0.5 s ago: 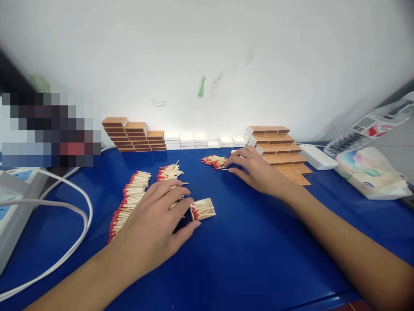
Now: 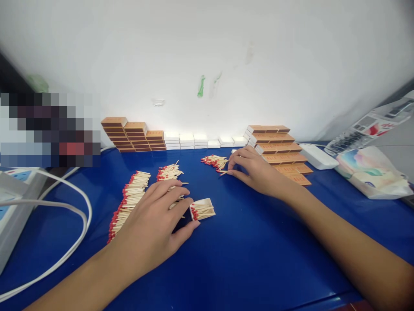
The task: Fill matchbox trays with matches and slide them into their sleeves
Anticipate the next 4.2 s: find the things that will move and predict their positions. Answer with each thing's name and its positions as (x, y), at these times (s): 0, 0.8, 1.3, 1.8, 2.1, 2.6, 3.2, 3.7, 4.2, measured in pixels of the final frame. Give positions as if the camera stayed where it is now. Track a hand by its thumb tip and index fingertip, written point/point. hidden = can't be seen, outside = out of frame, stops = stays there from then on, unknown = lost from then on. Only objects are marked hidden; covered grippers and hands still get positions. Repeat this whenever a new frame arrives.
red-tipped wooden matchstick: (224, 174) (223, 176) (229, 177) (221, 177) (203, 209) hidden hidden hidden hidden
red-tipped wooden matchstick: hidden (223, 171) (223, 171) (223, 171) (223, 171) (224, 171) (213, 183) (202, 207) hidden
right hand: (229, 170)/(230, 172) (228, 175)/(228, 175) (234, 179)/(237, 178) (227, 177)/(227, 180) (208, 202)/(209, 206) (231, 171)/(229, 170) (221, 181)/(221, 185) (228, 171)/(224, 173) (230, 169)/(228, 171)

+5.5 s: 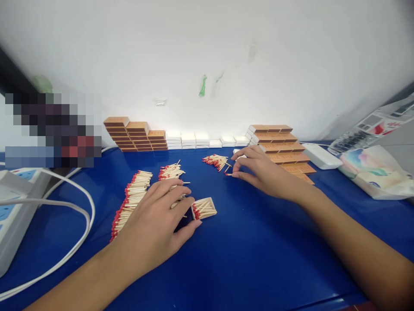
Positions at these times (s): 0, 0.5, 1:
red-tipped wooden matchstick: (230, 175) (204, 207) (204, 207)
right hand: (233, 173)/(235, 176) (216, 191)/(213, 193) (231, 165)/(230, 167)

